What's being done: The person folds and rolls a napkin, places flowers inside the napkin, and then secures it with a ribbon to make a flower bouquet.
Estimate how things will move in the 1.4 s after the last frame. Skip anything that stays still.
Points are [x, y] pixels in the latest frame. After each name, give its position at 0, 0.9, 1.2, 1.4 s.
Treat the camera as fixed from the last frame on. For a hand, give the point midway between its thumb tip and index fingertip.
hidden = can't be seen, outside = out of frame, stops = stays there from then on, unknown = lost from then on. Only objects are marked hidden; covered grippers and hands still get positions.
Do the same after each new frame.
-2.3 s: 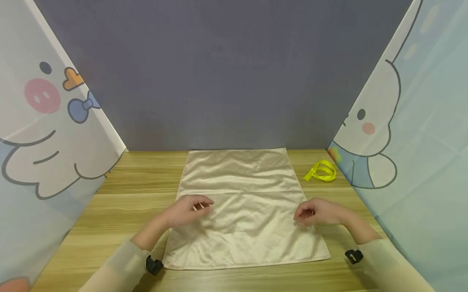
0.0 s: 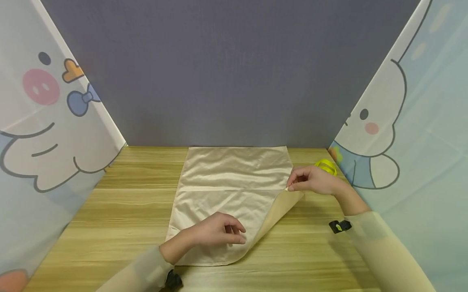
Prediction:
beige satin napkin: [234, 200] [232, 198] [229, 195] [226, 192]
left hand: [244, 244] [228, 222] [217, 206] [209, 197]
right hand: [291, 192] [269, 164] [256, 151] [242, 142]

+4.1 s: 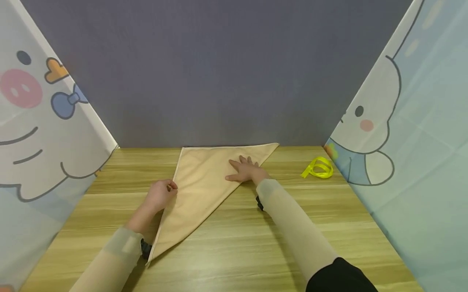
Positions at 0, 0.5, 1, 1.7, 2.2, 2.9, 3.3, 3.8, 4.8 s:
left hand: [172, 193] [172, 204] [170, 233] [174, 230] [195, 211] unknown

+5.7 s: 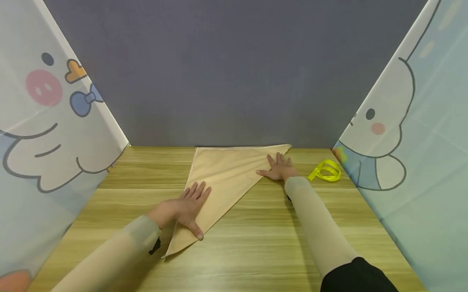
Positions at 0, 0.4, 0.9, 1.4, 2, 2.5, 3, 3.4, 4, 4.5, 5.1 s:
beige satin napkin: [220, 184] [227, 183] stops
left hand: [204, 215] [213, 213] [217, 213] [220, 201] [211, 199] [190, 230] [186, 236] [185, 235] [185, 235] [186, 225] [191, 231]
right hand: [263, 163] [271, 163] [274, 163] [270, 161] [250, 193] [222, 222] [200, 244] [199, 247] [200, 238] [202, 236] [202, 241]

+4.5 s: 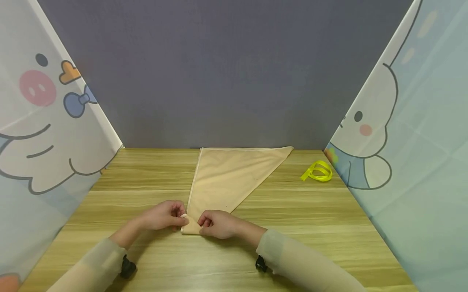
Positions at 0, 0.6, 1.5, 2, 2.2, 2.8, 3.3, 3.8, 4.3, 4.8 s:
left hand: [180, 225] [185, 230] [184, 229] [185, 224] [185, 224] [186, 225] [185, 228] [186, 223] [187, 219] [192, 220]

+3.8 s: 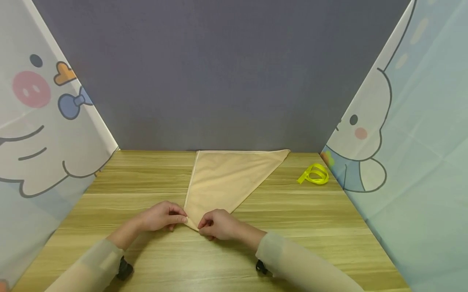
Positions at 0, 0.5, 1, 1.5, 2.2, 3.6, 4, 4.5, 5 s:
left hand: [182, 226] [184, 223] [188, 223] [186, 231] [187, 228] [191, 224] stops

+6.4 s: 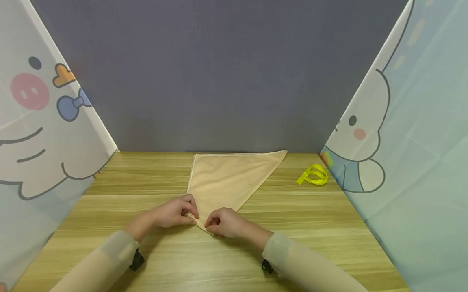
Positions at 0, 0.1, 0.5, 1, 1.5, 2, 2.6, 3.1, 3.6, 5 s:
beige satin napkin: [223, 184] [223, 186] [223, 191] stops
left hand: [193, 227] [195, 230] [198, 239] [199, 235] [201, 228] [201, 232] [205, 238] [203, 238] [204, 236] [206, 234]
right hand: [204, 236] [206, 239] [209, 250] [210, 246] [213, 241] [212, 242] [210, 246] [211, 248] [212, 248] [216, 241]

